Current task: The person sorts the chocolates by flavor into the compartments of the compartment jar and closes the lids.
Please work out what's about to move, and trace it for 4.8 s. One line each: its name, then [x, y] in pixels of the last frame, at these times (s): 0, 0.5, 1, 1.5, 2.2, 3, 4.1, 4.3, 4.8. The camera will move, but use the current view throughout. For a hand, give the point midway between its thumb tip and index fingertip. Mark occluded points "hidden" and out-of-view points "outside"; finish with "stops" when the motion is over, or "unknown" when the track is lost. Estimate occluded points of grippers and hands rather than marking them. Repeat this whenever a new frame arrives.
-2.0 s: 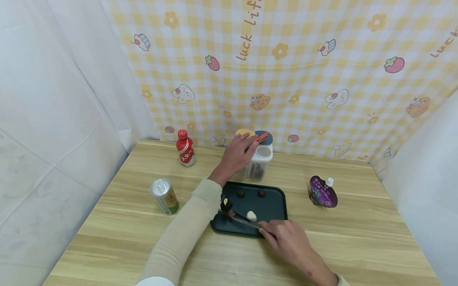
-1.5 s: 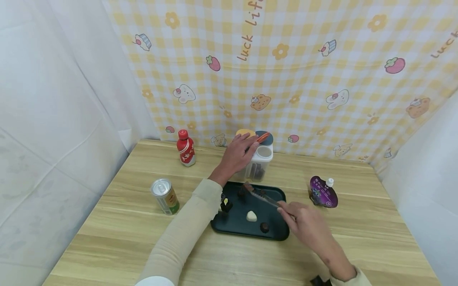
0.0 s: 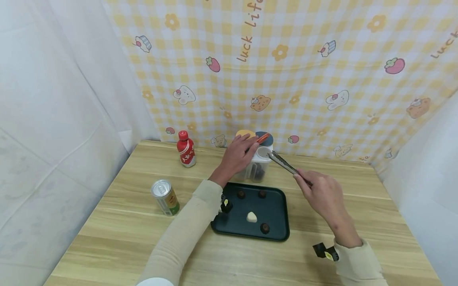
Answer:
metal tongs: [286, 165] [286, 166] [283, 179] [284, 197] [279, 202] stops
right hand: [293, 175] [293, 176] [291, 188] [287, 201] [284, 207] stops

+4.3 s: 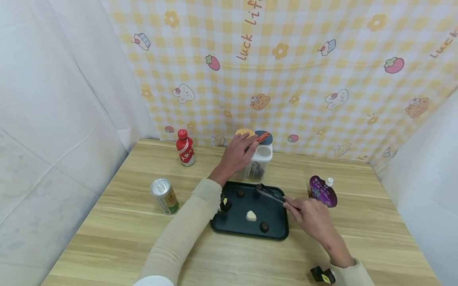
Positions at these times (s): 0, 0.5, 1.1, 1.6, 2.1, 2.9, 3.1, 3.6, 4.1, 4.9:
left hand: [256, 140] [256, 140] [256, 140] [256, 141] [256, 140] [257, 143] [259, 146] [260, 150] stops
right hand: [283, 204] [284, 207] [284, 208] [287, 208] [287, 208] [277, 140] [274, 135] [268, 141] stops

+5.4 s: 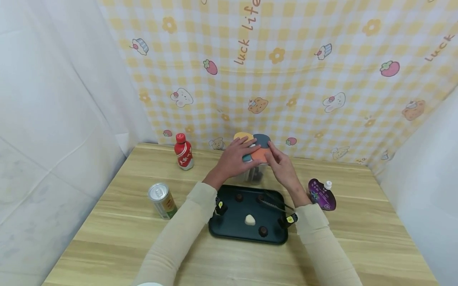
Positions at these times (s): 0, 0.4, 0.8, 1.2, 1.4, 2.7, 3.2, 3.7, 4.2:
left hand: [258, 154] [251, 154] [249, 155] [249, 157] [251, 157] [252, 156] [251, 148] [251, 143] [250, 142]
right hand: [265, 146] [266, 146] [263, 152] [256, 161] [257, 160] [260, 156] stops

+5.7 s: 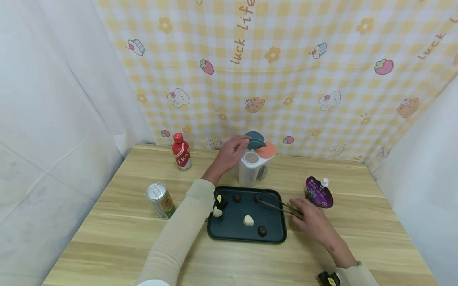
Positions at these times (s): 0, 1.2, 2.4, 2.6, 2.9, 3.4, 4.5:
metal tongs: [277, 206] [276, 202] [275, 205] [275, 205] [275, 205] [276, 205] [270, 169]
round dark chocolate: [257, 199] [257, 199] [257, 199] [257, 199] [257, 199] [257, 197] [253, 155]
right hand: [289, 210] [285, 212] [282, 211] [283, 211] [282, 211] [283, 210] [277, 178]

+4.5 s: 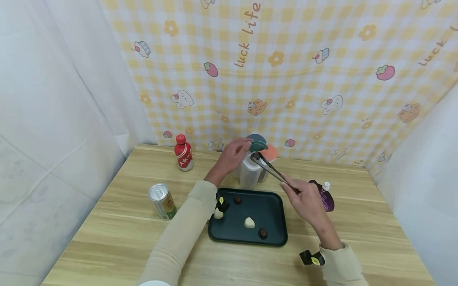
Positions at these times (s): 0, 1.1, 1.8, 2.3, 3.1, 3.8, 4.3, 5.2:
metal tongs: [273, 171] [272, 172] [266, 195] [257, 205] [257, 205] [257, 205] [264, 198] [273, 173]
round dark chocolate: [255, 157] [246, 181] stops
round dark chocolate: [238, 200] [238, 200] [238, 200] [238, 200] [238, 200] [238, 200] [242, 189] [254, 160]
right hand: [279, 180] [278, 181] [272, 202] [263, 208] [262, 210] [262, 210] [270, 204] [280, 182]

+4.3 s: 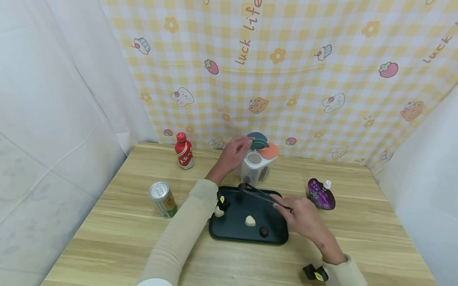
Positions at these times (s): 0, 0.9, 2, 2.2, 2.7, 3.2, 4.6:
metal tongs: [265, 197] [274, 172] [275, 172] [276, 174] [288, 200] [289, 230] [285, 233]
round dark chocolate: [243, 188] [255, 159] hidden hidden hidden hidden hidden
right hand: [271, 203] [281, 180] [281, 180] [284, 182] [292, 206] [295, 235] [295, 238]

